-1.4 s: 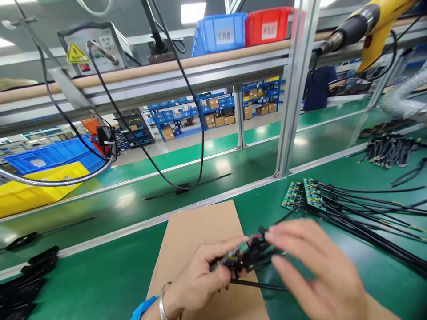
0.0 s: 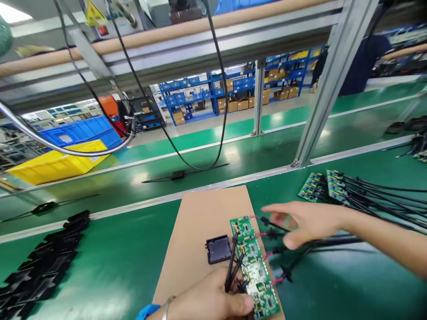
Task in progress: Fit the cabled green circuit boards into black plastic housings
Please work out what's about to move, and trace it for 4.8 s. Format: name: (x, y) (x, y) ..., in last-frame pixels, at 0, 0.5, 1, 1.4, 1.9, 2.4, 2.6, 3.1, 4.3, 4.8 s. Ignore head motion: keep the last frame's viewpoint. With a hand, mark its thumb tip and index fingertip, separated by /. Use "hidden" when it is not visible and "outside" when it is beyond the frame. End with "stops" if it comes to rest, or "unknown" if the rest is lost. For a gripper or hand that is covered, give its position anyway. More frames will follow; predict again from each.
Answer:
cabled green circuit board: (242, 228) (245, 242) (256, 254) (261, 289) (244, 236) (213, 239) (212, 239) (214, 247) stops
cabled green circuit board: (250, 251) (250, 264) (255, 278) (251, 272) (247, 264) stops
strip of cabled green circuit boards: (260, 289) (257, 292) (260, 301) (257, 296) (253, 289) stops
left hand: (259, 305)/(255, 305) (251, 298)/(256, 300) (248, 306)/(255, 301) outside/(258, 286) (243, 302)/(238, 274) (205, 232)/(207, 247) (212, 242)/(205, 253) (205, 265)/(207, 245) (209, 267)/(213, 240) (202, 250)/(208, 252)
right hand: (282, 238)/(266, 214) (251, 257)/(253, 250) (262, 283)/(253, 262) (271, 280)/(264, 288) (250, 233)/(256, 246) (226, 230)/(232, 235) (226, 228)/(225, 233) (227, 247)/(219, 246) (227, 245)/(220, 248) (219, 246)/(219, 250)

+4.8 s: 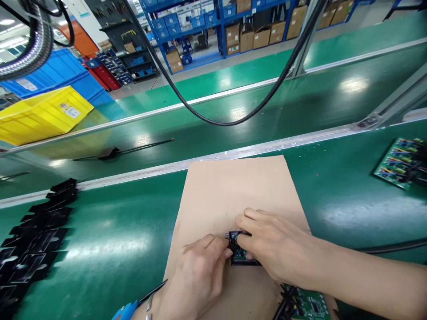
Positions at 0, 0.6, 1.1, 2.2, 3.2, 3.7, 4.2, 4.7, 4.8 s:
black plastic housing: (243, 249) (245, 249) (246, 248) (253, 248) (252, 247) (251, 246) (251, 244) (257, 243) (257, 247)
cabled green circuit board: (242, 248) (243, 248) (245, 247) (252, 244) (252, 242) (251, 242) (251, 240) (256, 239) (257, 246)
left hand: (223, 251)/(232, 253) (223, 259)/(226, 250) (218, 259)/(226, 248) (241, 276)/(261, 254) (242, 273)/(264, 251) (239, 277)/(265, 249) (236, 273)/(261, 245) (245, 279)/(264, 254) (248, 280)/(268, 253)
right hand: (248, 246)/(250, 253) (245, 272)/(249, 270) (259, 250)/(250, 248) (294, 247)/(291, 252) (275, 244)/(293, 262) (277, 246)/(286, 259) (281, 244)/(275, 249) (274, 250)/(277, 253) (274, 247)/(274, 247)

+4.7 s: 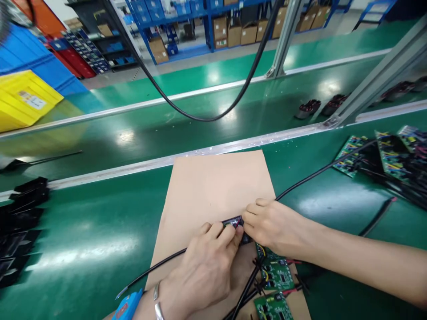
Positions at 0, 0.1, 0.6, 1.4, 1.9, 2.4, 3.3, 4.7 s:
black plastic housing: (236, 228) (235, 231) (229, 232) (229, 234) (228, 229) (176, 134) hidden hidden
cabled green circuit board: (235, 225) (235, 230) (229, 232) (228, 235) (228, 229) (176, 133) hidden hidden
left hand: (224, 259)/(241, 237) (226, 259)/(244, 235) (213, 245)/(216, 219) (211, 244)/(216, 229) (207, 239)/(217, 223) (165, 144)/(164, 132) outside outside
right hand: (250, 233)/(252, 235) (250, 230)/(250, 230) (231, 233)/(230, 219) (216, 240)/(218, 223) (290, 215)/(292, 216) (243, 111)/(238, 107) outside outside

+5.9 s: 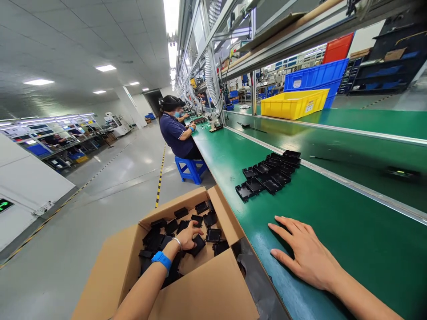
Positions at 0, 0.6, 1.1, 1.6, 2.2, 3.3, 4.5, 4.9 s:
black plastic housing: hidden (186, 238) outside outside hidden hidden hidden hidden
left hand: (201, 236)/(201, 231) (198, 232)/(198, 233) outside unknown

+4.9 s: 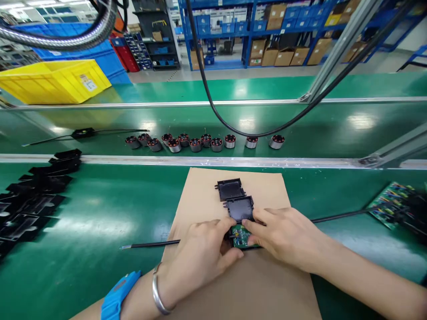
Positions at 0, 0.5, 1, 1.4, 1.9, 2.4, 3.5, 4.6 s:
cabled green circuit board: (244, 236) (241, 240) (241, 241) (235, 239) (234, 242) (236, 241) stops
right hand: (249, 235)/(248, 229) (253, 237)/(253, 240) (247, 237)/(243, 234) (245, 236)/(247, 236) (246, 237)/(245, 237) (246, 242)/(241, 231) (256, 236)/(246, 238) (248, 229)/(245, 231)

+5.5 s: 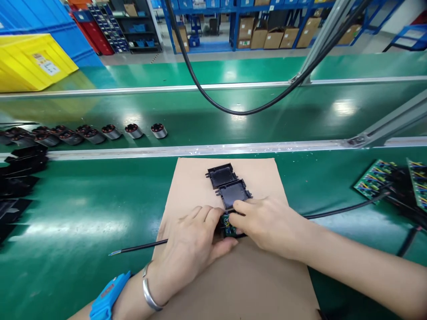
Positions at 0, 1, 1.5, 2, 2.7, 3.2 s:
left hand: (230, 240)/(223, 218) (230, 238)/(224, 215) (231, 239)/(224, 214) (232, 240)/(225, 216) (232, 243)/(225, 215) (216, 227)/(219, 231)
right hand: (241, 222)/(239, 226) (241, 221)/(240, 225) (240, 224)/(234, 215) (241, 222)/(236, 224) (253, 220)/(246, 226) (252, 224)/(238, 228)

